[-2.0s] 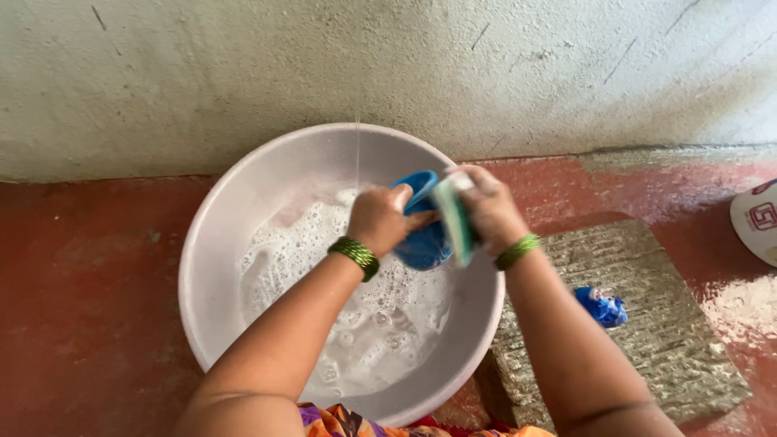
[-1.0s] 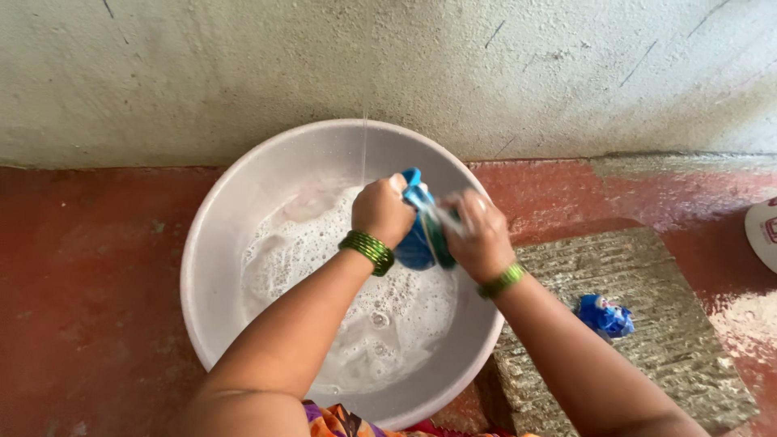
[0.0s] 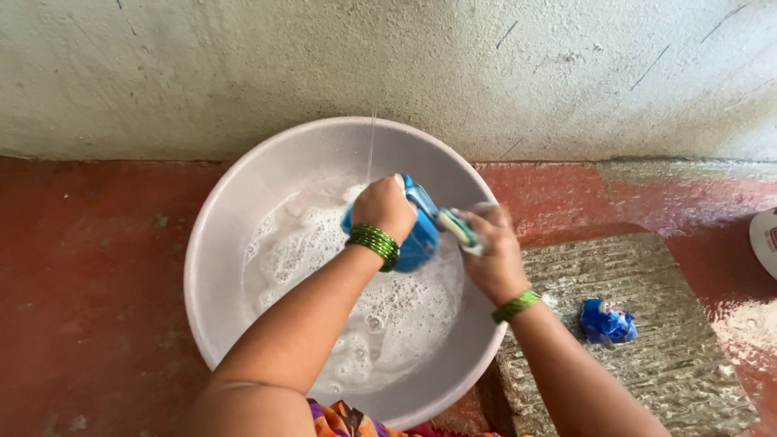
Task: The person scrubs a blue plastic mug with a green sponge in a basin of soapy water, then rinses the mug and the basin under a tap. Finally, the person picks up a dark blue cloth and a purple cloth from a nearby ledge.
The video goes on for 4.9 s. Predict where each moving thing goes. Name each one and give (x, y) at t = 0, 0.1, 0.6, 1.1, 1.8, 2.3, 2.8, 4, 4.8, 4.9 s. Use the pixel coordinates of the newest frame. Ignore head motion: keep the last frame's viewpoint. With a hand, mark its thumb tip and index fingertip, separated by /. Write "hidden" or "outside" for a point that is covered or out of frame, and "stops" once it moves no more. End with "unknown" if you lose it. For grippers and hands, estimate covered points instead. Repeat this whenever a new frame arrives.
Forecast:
blue plastic mug: (407, 231) (397, 222) (406, 239) (391, 225) (403, 236) (400, 228) (405, 238) (392, 201) (400, 179) (401, 190)
green sponge: (459, 228) (472, 220) (425, 197) (435, 227) (440, 221) (434, 212) (439, 219) (429, 181) (418, 190) (433, 170)
left hand: (404, 197)/(402, 195) (403, 194)/(404, 194) (410, 193)/(408, 204) (410, 202)/(404, 203) (409, 203)/(405, 203) (406, 202)/(399, 201) (413, 202)/(406, 204) (398, 182)/(394, 178) (394, 147)/(429, 176) (401, 158)/(431, 179)
right hand: (446, 227)/(444, 207) (450, 225)/(451, 215) (438, 207)/(441, 192) (430, 221)/(433, 212) (427, 215)/(438, 213) (433, 217)/(439, 215) (431, 217)/(433, 214) (428, 207)/(429, 194) (418, 207)/(421, 167) (438, 176)/(453, 154)

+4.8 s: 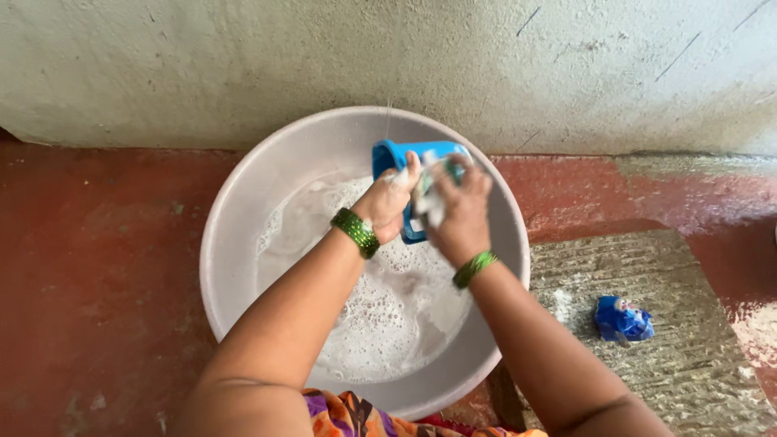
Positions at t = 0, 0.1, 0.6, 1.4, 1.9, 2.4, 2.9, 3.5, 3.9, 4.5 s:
blue plastic mug: (420, 176) (420, 187) (414, 214) (414, 216) (427, 211) (431, 213) (415, 241) (451, 247) (440, 227) (448, 199)
green sponge: (437, 188) (452, 168) (431, 195) (435, 199) (442, 206) (439, 216) (448, 207) (475, 200) (457, 201) (496, 183)
left hand: (415, 144)/(448, 174) (422, 155)/(451, 177) (414, 167)/(423, 174) (420, 170)/(415, 187) (421, 160)/(417, 183) (429, 160)/(426, 188) (428, 174)/(419, 212) (457, 197)/(440, 212) (451, 194)/(463, 197) (466, 233)/(455, 225)
right hand: (436, 205)/(441, 165) (457, 175)/(473, 153) (431, 198)/(448, 175) (456, 214)/(443, 178) (450, 229)/(433, 203) (441, 232)/(422, 210) (436, 220)/(441, 197) (459, 215)/(450, 208) (461, 230)/(474, 189) (463, 196)/(451, 177)

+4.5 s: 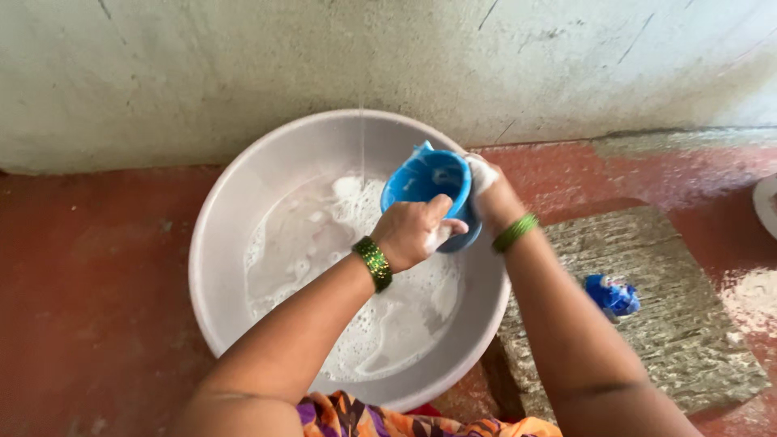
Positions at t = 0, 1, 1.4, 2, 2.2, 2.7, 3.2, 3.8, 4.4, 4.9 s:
blue plastic mug: (432, 194) (456, 234) (443, 200) (452, 217) (455, 230) (465, 236) (460, 237) (457, 223) (451, 224) (458, 231)
green sponge: (478, 174) (515, 236) (488, 235) (427, 247) (445, 237) (432, 266) (446, 268) (470, 223) (444, 250) (439, 250)
left hand: (454, 226)/(442, 219) (417, 184)/(433, 187) (398, 179)/(412, 173) (420, 195)/(429, 197) (423, 197)/(434, 205) (438, 201)/(455, 207) (434, 198)/(445, 216) (425, 208)/(445, 215) (406, 189)/(434, 197) (431, 197)/(445, 207)
right hand: (446, 189)/(433, 172) (504, 200)/(467, 203) (473, 201)/(456, 192) (401, 252)/(408, 241) (428, 233)/(416, 213) (419, 255)/(429, 243) (434, 238)/(428, 248) (414, 266)/(421, 231) (439, 290)/(418, 249) (425, 239)/(422, 223)

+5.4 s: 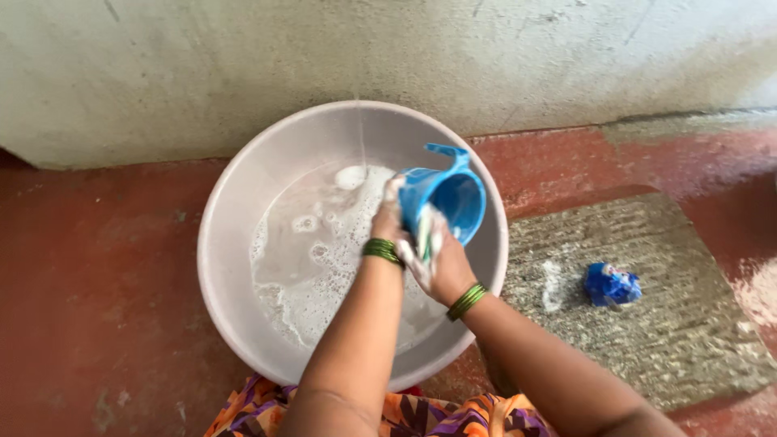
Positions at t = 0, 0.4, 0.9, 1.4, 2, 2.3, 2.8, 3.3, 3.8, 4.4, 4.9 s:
blue plastic mug: (443, 203) (434, 201) (444, 230) (359, 235) (348, 238) (349, 240) (355, 245) (261, 230) (299, 252) (309, 248) (312, 256)
green sponge: (426, 237) (415, 243) (508, 152) (418, 232) (413, 242) (412, 245) (412, 205) (574, 216) stops
left hand: (400, 171)/(417, 188) (392, 172)/(420, 182) (422, 184)/(418, 190) (305, 215)/(329, 233) (291, 218)/(315, 237) (290, 219)/(314, 237) (299, 224)/(319, 242) (289, 228)/(280, 234) (281, 234)/(267, 242) (328, 288)/(319, 274) (364, 283)/(360, 274)
right hand: (411, 234)/(417, 206) (419, 237)/(423, 216) (498, 154)/(500, 147) (397, 241)/(396, 228) (383, 245)/(382, 225) (393, 248)/(387, 229) (411, 227)/(412, 194) (432, 215)/(424, 206) (408, 222)/(400, 218) (402, 238)/(392, 235) (381, 261)/(368, 250)

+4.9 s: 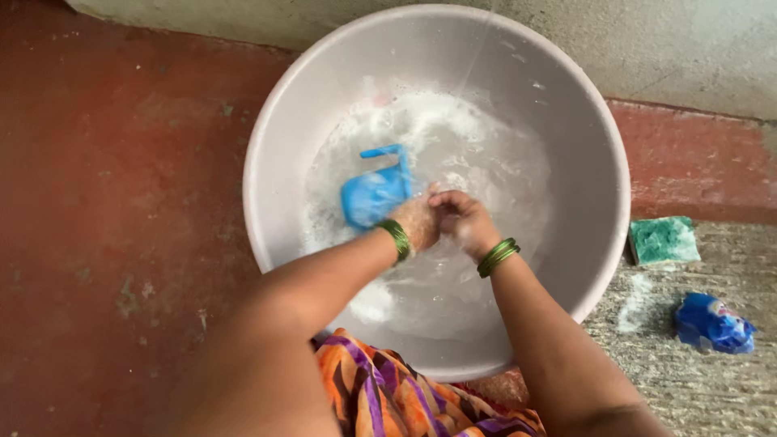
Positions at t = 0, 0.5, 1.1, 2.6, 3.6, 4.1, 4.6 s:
blue plastic mug: (376, 194) (453, 172) (444, 189) (440, 115) (702, 305) (683, 305) (668, 305)
crumpled dark blue soap packet: (714, 324) (714, 324) (714, 324) (714, 324) (753, 349) (765, 357) (774, 364)
left hand: (421, 239)/(419, 229) (343, 156)/(339, 169) (380, 230)/(380, 205) (372, 114)/(420, 115) (678, 340)/(670, 310) (653, 326)/(653, 300) (654, 304)/(654, 293)
right hand: (448, 224)/(438, 207) (474, 184)/(457, 181) (441, 214)/(449, 212) (458, 163)/(471, 147) (737, 338)/(731, 320) (669, 346)/(699, 319) (671, 287)/(727, 276)

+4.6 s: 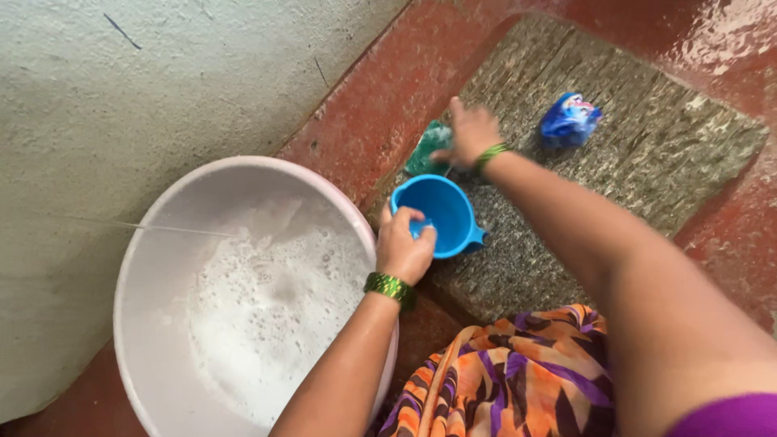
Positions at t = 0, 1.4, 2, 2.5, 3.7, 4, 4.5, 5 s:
blue plastic mug: (433, 216) (415, 227) (416, 238) (420, 233) (413, 244) (417, 228) (427, 197) (433, 194)
green sponge: (431, 148) (437, 230) (444, 203) (449, 223) (450, 215) (419, 250) (422, 227) (465, 186)
left hand: (424, 231)/(418, 220) (421, 199)/(431, 180) (422, 201)/(435, 187) (432, 199)/(442, 187) (428, 207)/(437, 197) (416, 199)/(426, 182) (416, 189)/(427, 165) (433, 188)/(440, 162)
right hand: (445, 162)/(465, 101) (450, 267)/(419, 238) (447, 251)/(427, 241) (453, 261)/(422, 242) (441, 262)/(417, 255) (416, 267)/(409, 243) (413, 233)/(401, 212) (459, 232)/(442, 213)

